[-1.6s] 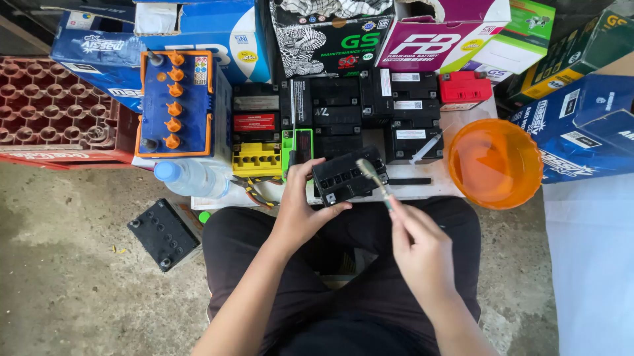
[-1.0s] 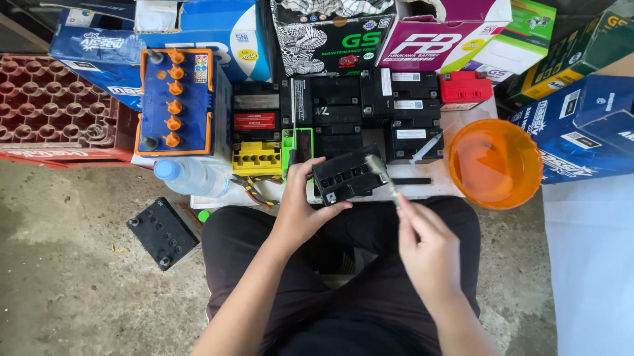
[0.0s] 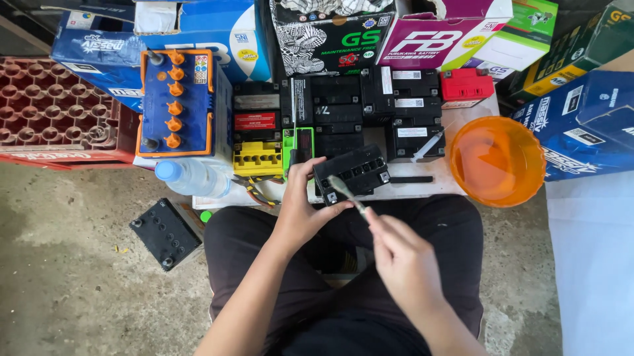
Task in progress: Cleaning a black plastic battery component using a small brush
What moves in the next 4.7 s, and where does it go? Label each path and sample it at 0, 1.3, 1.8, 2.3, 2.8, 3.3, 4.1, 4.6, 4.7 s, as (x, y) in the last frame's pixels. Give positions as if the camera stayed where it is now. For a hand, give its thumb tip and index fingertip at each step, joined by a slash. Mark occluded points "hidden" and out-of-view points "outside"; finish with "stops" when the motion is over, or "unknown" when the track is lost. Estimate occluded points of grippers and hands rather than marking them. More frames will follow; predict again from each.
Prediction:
small black battery with open cell holes: (351, 175) (350, 175) (350, 175) (349, 175) (356, 174) (357, 167) (353, 165) (369, 174) (363, 172)
toothbrush: (355, 202) (387, 173) (386, 171) (389, 171) (405, 174) (398, 191) (408, 189) (401, 188) (386, 189)
left hand: (348, 206)/(322, 158) (352, 207)/(323, 152) (352, 206)/(323, 153) (353, 206)/(321, 158) (368, 204)/(326, 138) (363, 192)/(354, 136) (369, 193)/(363, 133) (373, 209)/(366, 143) (364, 204)/(346, 141)
right hand: (375, 236)/(368, 210) (401, 198)/(393, 179) (399, 203)/(389, 180) (403, 201)/(394, 180) (413, 204)/(411, 182) (397, 230)/(401, 207) (410, 220)/(410, 201) (406, 219)/(404, 199) (394, 220)/(391, 199)

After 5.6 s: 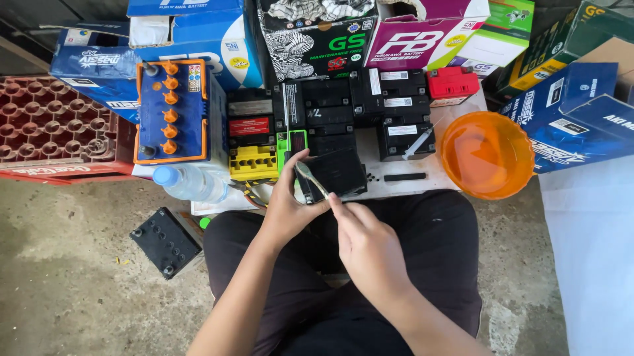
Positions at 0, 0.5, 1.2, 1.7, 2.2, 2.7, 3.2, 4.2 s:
small black battery with open cell holes: (332, 176) (332, 175) (331, 171) (329, 168) (339, 163) (339, 164) (344, 164) (346, 163)
toothbrush: (322, 189) (327, 188) (376, 166) (345, 178) (362, 170) (371, 167) stops
left hand: (330, 200)/(306, 151) (340, 203)/(308, 151) (343, 204)/(306, 153) (339, 200)/(304, 152) (348, 192)/(322, 138) (352, 192)/(325, 137) (353, 192)/(327, 136) (351, 186)/(328, 140)
right hand: (342, 224)/(332, 196) (344, 217)/(330, 194) (390, 198)/(380, 174) (359, 208)/(347, 183) (369, 199)/(363, 175) (381, 197)/(375, 174) (378, 203)/(370, 176) (375, 202)/(375, 175)

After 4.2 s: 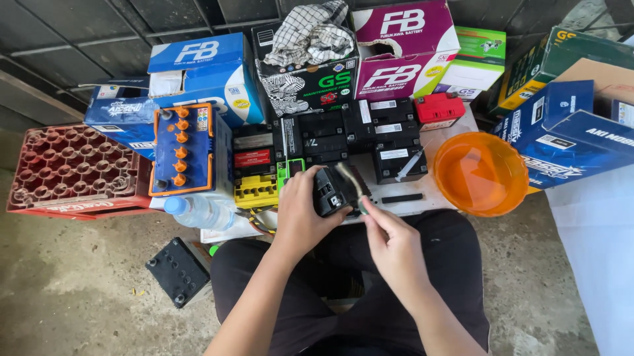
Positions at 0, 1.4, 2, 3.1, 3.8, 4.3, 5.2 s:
toothbrush: (358, 189) (381, 198) (389, 196) (396, 195) (387, 187) (364, 196) (360, 195)
right hand: (365, 223)/(363, 198) (388, 226)/(385, 204) (393, 223)/(391, 203) (398, 221)/(399, 200) (392, 217)/(390, 195) (367, 228)/(365, 205) (366, 226)/(362, 202)

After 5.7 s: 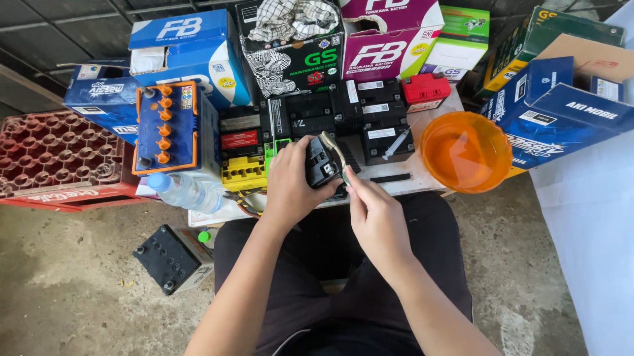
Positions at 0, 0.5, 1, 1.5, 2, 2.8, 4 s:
toothbrush: (342, 160) (358, 178) (378, 169) (368, 173) (373, 166) (364, 174) (384, 193)
right hand: (350, 189)/(343, 164) (365, 209)/(360, 186) (384, 199)/(382, 177) (375, 201)/(372, 178) (378, 194)/(376, 171) (370, 194)/(366, 174) (385, 217)/(385, 200)

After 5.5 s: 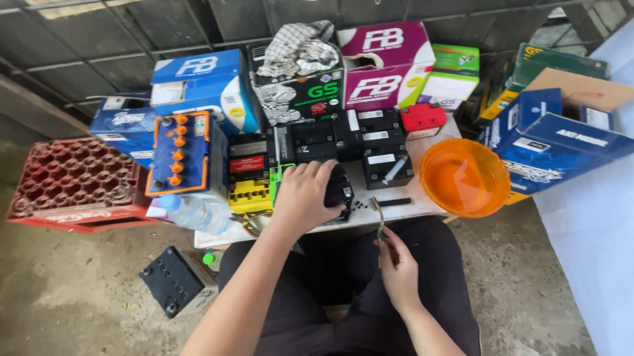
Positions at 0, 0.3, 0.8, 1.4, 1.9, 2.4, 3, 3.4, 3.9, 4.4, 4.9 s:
toothbrush: (381, 222) (378, 218) (380, 218) (355, 220) (357, 219) (358, 216) (358, 212) (358, 226) (358, 223) (358, 216) (358, 213)
right hand: (381, 248)/(383, 230) (378, 245)/(379, 228) (379, 246)/(382, 229) (357, 239)/(356, 222) (358, 237)/(358, 218) (357, 249)/(359, 225) (358, 241)/(358, 221) (357, 256)/(356, 236) (355, 256)/(356, 234) (359, 253)/(359, 230) (359, 245)/(359, 223)

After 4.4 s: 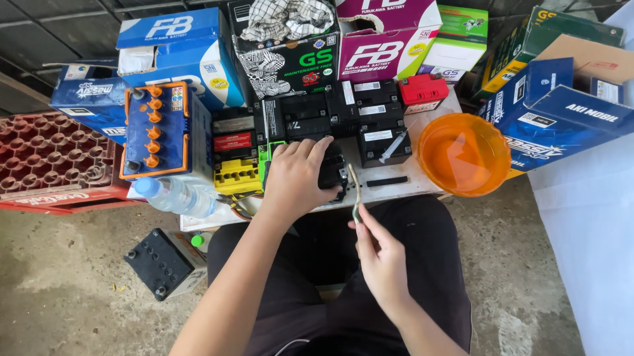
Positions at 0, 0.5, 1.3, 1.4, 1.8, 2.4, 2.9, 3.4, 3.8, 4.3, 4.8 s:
toothbrush: (358, 192) (357, 188) (348, 182) (339, 176) (330, 184) (337, 178) (299, 191) (323, 194) (313, 208) stops
left hand: (333, 189)/(329, 136) (333, 190)/(329, 137) (319, 200)/(262, 145) (317, 201)/(283, 151) (320, 202)/(289, 160) (323, 198)/(287, 161) (321, 194)/(284, 162) (325, 197)/(286, 163) (325, 197)/(286, 163) (325, 199)/(286, 168) (324, 200)/(287, 170)
right hand: (359, 229)/(358, 206) (359, 222)/(359, 199) (358, 207)/(351, 184) (351, 202)/(341, 180) (347, 211)/(333, 189) (352, 207)/(339, 184) (320, 216)/(301, 196) (339, 217)/(327, 199) (329, 229)/(316, 213) (334, 223)/(315, 209) (335, 221)/(314, 209)

